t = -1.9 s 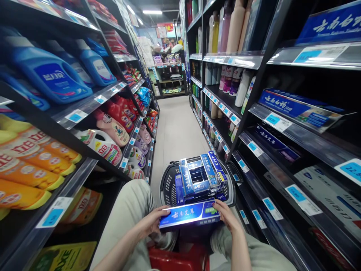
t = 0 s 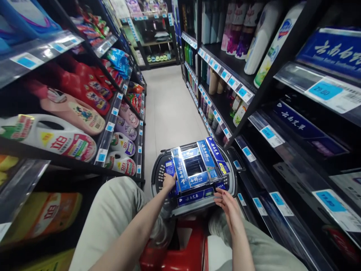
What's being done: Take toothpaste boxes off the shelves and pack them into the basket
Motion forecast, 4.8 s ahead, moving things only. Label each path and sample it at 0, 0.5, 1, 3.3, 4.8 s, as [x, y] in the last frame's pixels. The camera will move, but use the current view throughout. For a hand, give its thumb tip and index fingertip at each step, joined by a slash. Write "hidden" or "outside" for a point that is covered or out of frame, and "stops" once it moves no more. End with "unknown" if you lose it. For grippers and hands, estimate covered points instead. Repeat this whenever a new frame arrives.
dark blue toothpaste box: [195, 196] [195, 196] [195, 196] [190, 208] [210, 259]
right hand: [222, 192]/[217, 189] [219, 191]/[214, 188] [223, 192]/[220, 190] [220, 194]/[219, 199] [244, 224]/[236, 202]

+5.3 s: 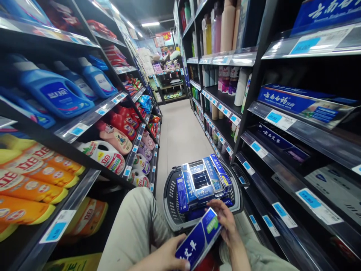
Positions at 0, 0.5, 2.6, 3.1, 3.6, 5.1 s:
dark blue toothpaste box: [197, 241] [174, 192] [180, 195] stops
left hand: [192, 269]/[197, 247] [171, 189]/[172, 197] [208, 212]/[205, 210] [208, 212]/[205, 210] [206, 214]/[203, 212] [206, 222]/[201, 213]
right hand: [221, 214]/[215, 202] [226, 200]/[222, 198] [232, 196]/[230, 196] [231, 195]/[229, 195] [220, 204]/[218, 204] [208, 217]/[215, 205]

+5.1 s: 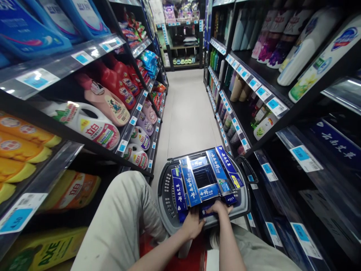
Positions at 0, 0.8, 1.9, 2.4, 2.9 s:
dark blue toothpaste box: [204, 209] [222, 263] [208, 211] [205, 210] [204, 209]
left hand: [205, 220]/[200, 207] outside/[198, 269] [190, 218]/[188, 215] [191, 216]/[189, 217] [192, 215]/[189, 218]
right hand: [208, 214]/[216, 201] [250, 263]/[234, 230] [223, 202]/[226, 194] [221, 202]/[224, 200] [220, 200]/[226, 197]

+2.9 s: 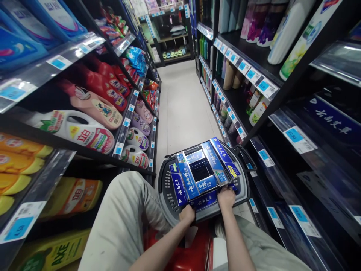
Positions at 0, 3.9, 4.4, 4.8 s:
left hand: [194, 207]/[192, 211] [199, 206]/[197, 203] unknown
right hand: [220, 190]/[226, 187] [227, 194]/[227, 194] stops

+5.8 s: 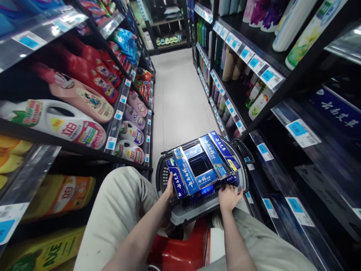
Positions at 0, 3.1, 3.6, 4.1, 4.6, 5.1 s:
dark blue toothpaste box: [177, 179] [176, 160] stops
dark blue toothpaste box: [223, 151] [230, 148] [216, 144] [134, 248] [185, 234] [197, 200]
left hand: [174, 172]/[182, 175] [123, 162]/[123, 158] [125, 163]/[127, 159] [122, 163]/[124, 159] [121, 160]/[123, 158] [124, 162]/[125, 158]
right hand: [225, 187]/[225, 188] [227, 161]/[237, 163] [224, 170]/[241, 154] unknown

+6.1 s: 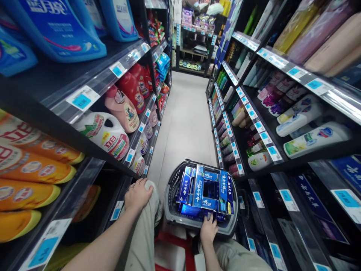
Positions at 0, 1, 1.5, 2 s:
dark blue toothpaste box: [230, 194] [231, 194] [264, 235] hidden
right hand: [208, 223]/[205, 216] [228, 197]/[228, 201] [268, 232]/[244, 220] unknown

